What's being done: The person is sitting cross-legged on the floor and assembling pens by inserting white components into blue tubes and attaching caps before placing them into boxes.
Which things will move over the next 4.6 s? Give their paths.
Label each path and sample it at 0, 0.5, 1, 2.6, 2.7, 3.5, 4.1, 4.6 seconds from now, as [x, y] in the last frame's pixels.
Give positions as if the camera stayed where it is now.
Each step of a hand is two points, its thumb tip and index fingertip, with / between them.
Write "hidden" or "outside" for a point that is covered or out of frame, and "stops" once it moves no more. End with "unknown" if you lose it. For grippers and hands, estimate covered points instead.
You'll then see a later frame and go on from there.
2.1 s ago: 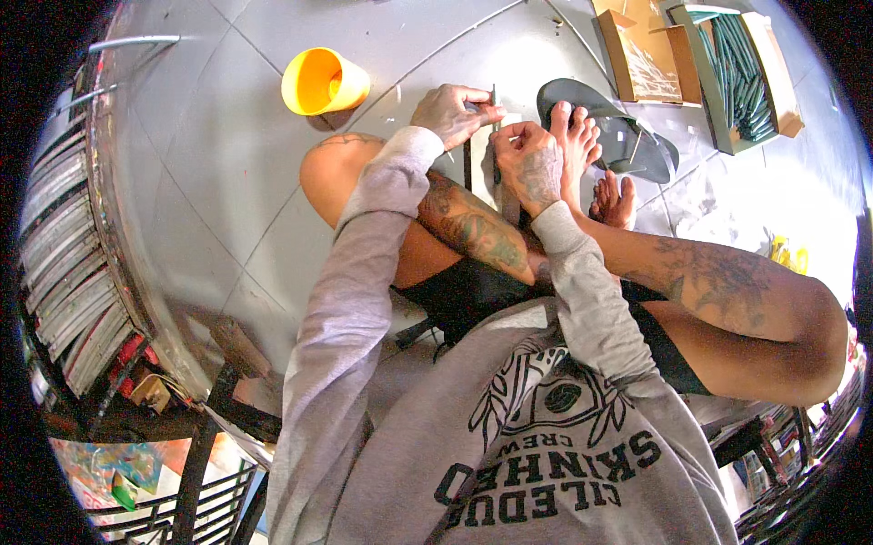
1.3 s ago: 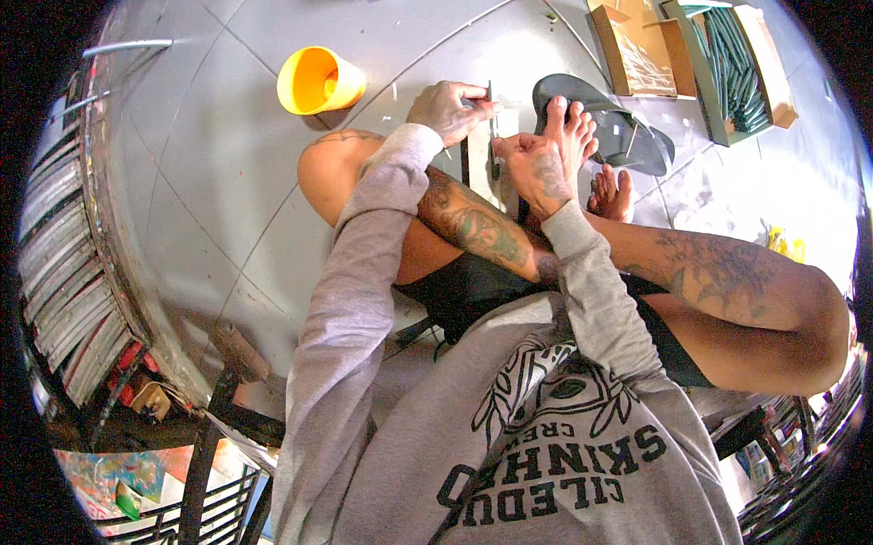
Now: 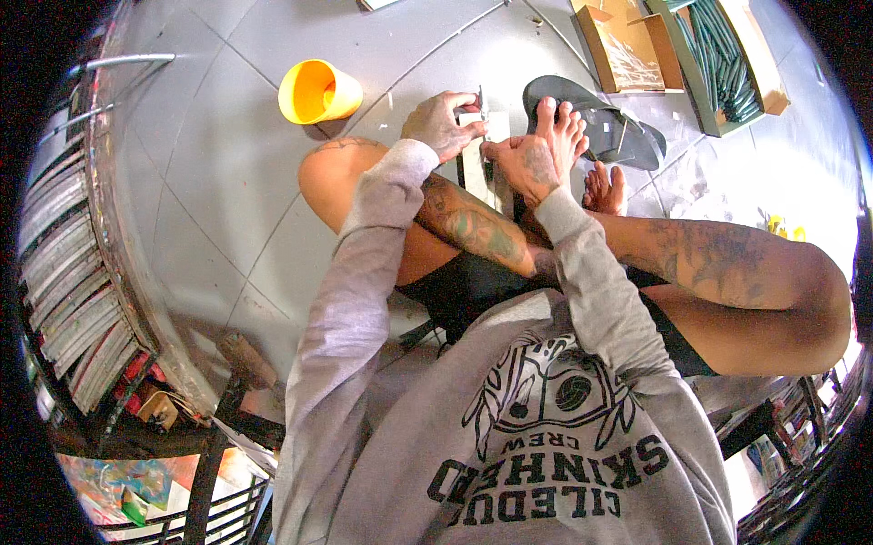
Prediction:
right hand: [495, 145]/[551, 100] [495, 152]/[490, 161] [495, 146]/[495, 157] [498, 162]/[499, 174] [499, 162]/[499, 174] [504, 170]/[506, 186] [506, 174]/[507, 194] [510, 177]/[511, 198]

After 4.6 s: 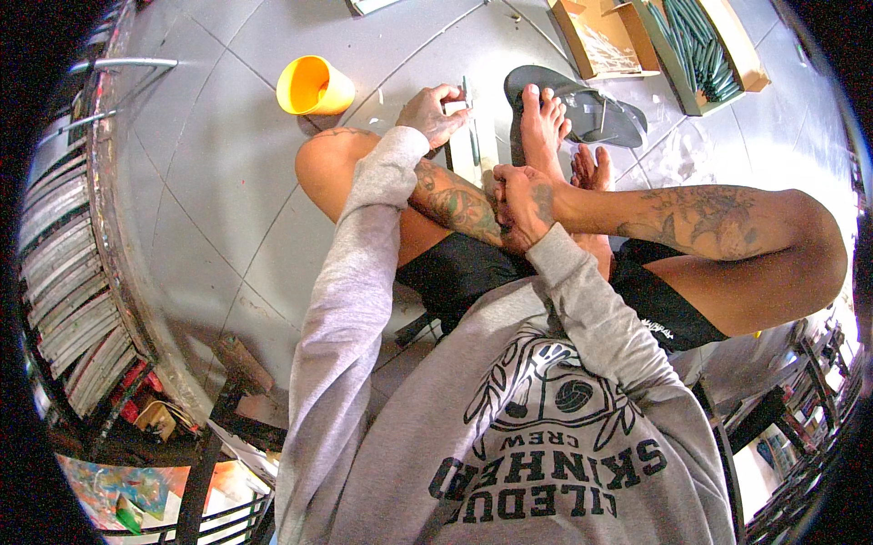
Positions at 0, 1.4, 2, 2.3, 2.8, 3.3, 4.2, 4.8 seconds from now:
right hand: [499, 167]/[500, 185] [499, 182]/[507, 196] [496, 183]/[507, 198] [485, 166]/[493, 181] [498, 133]/[500, 108] [483, 115]/[490, 112] [477, 102]/[481, 98] [473, 103]/[478, 97]

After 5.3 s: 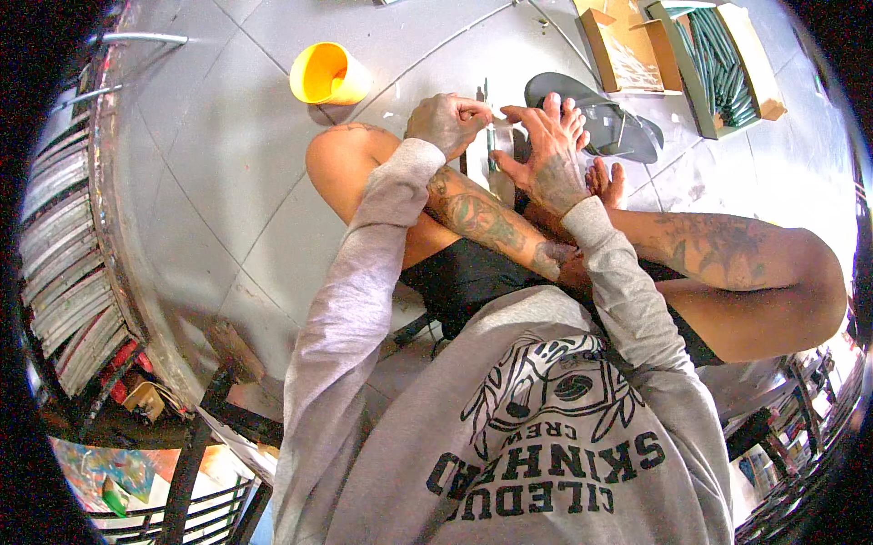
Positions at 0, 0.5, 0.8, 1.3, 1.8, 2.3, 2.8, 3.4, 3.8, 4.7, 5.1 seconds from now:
left hand: [493, 118]/[484, 116] [481, 108]/[481, 107] [479, 110]/[475, 109] [477, 128]/[466, 125] [479, 130]/[472, 129] [484, 131]/[473, 128] [481, 131]/[477, 128] [488, 129]/[475, 128] [482, 132]/[482, 132] stops
right hand: [506, 151]/[510, 115] [509, 159]/[508, 148] [510, 172]/[509, 165] [512, 177]/[513, 170] [510, 181]/[512, 174] [508, 184]/[510, 176] [505, 190]/[505, 180] [506, 188]/[506, 174] [511, 153]/[514, 131] [515, 184]/[508, 159] [512, 178]/[510, 167]

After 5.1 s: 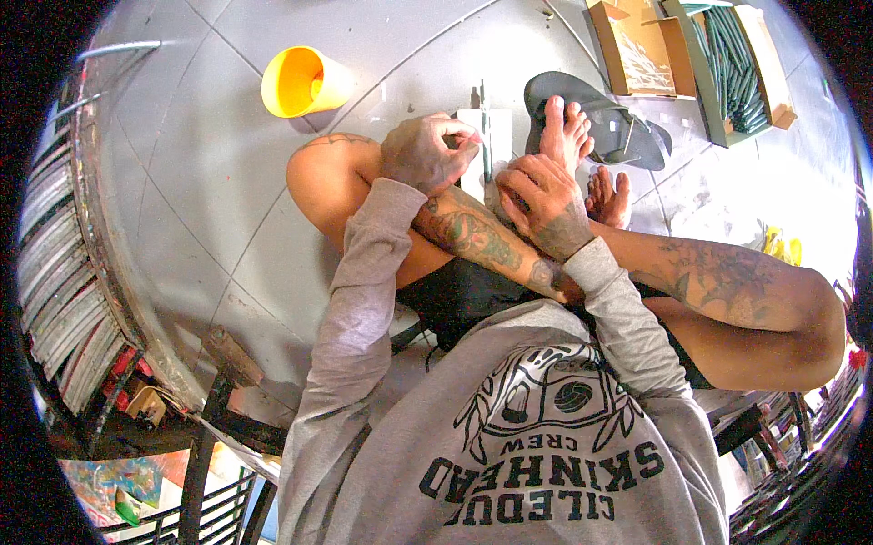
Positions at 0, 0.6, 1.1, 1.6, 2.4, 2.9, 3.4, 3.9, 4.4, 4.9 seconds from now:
left hand: [476, 143]/[470, 139] [481, 133]/[473, 129] [480, 130]/[475, 125] [461, 129]/[462, 123] [462, 130]/[462, 123] [466, 135]/[460, 130] [471, 143]/[461, 140] [478, 134]/[468, 125] [491, 139]/[473, 130] [491, 148]/[474, 139]
right hand: [508, 189]/[506, 179] [501, 181]/[503, 174] [501, 181]/[505, 176] [505, 184]/[506, 177] [501, 206]/[503, 200] [503, 216]/[502, 206] [504, 219]/[505, 211] [505, 226]/[505, 216] stops

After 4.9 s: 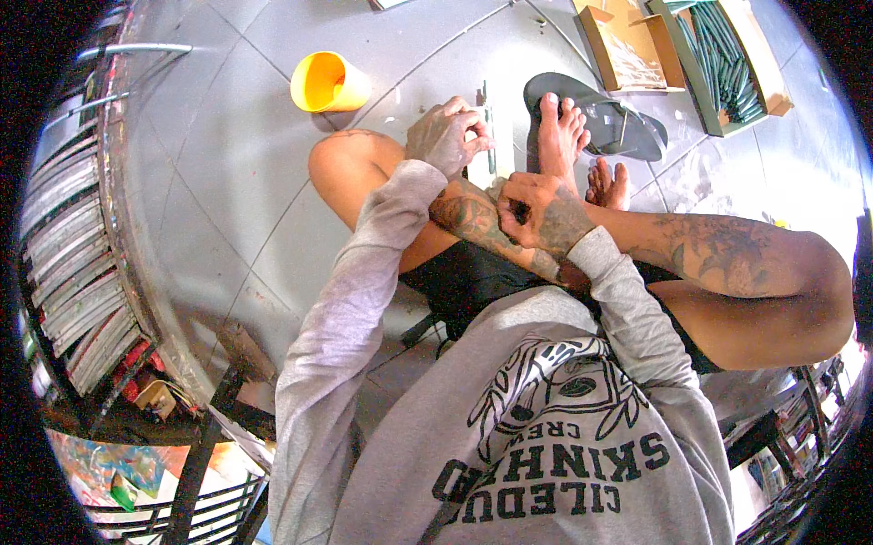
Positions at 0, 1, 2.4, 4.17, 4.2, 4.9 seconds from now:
teal pen: [488, 127] [483, 128] [684, 147] [823, 326] [825, 327] [818, 361]
left hand: [495, 145]/[479, 138] [487, 97]/[457, 99] [729, 170]/[686, 162] [806, 354]/[799, 281] [808, 352]/[800, 289] [806, 382]/[788, 321]
right hand: [511, 213]/[512, 207] [595, 137]/[598, 123] [652, 246]/[621, 196] [771, 303]/[816, 282] [772, 304]/[817, 283] [770, 351]/[809, 321]

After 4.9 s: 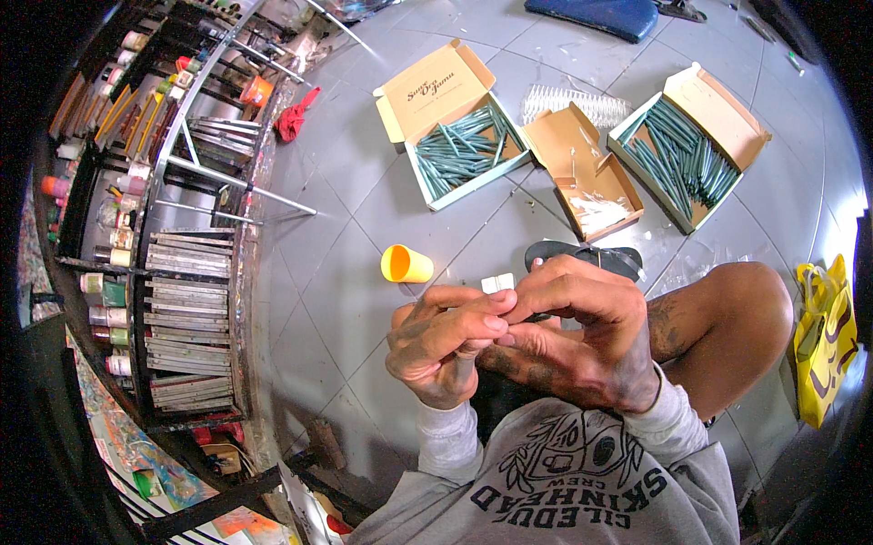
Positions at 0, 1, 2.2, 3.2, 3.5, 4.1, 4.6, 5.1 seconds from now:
teal pen: [510, 324] [493, 331] [513, 356] [483, 307] [461, 292] [458, 272] [430, 249] [434, 255]
left hand: [499, 335]/[496, 318] [485, 305]/[489, 294] [497, 298]/[490, 283] [448, 258]/[468, 248] [416, 246]/[441, 233] [398, 210]/[420, 195] [370, 189]/[395, 179] [370, 198]/[401, 195]
right hand: [511, 340]/[515, 312] [518, 338]/[512, 305] [527, 316]/[521, 307] [527, 354]/[519, 341] [523, 397]/[513, 376] [543, 397]/[533, 380] [561, 391]/[555, 370] [613, 286]/[618, 267]

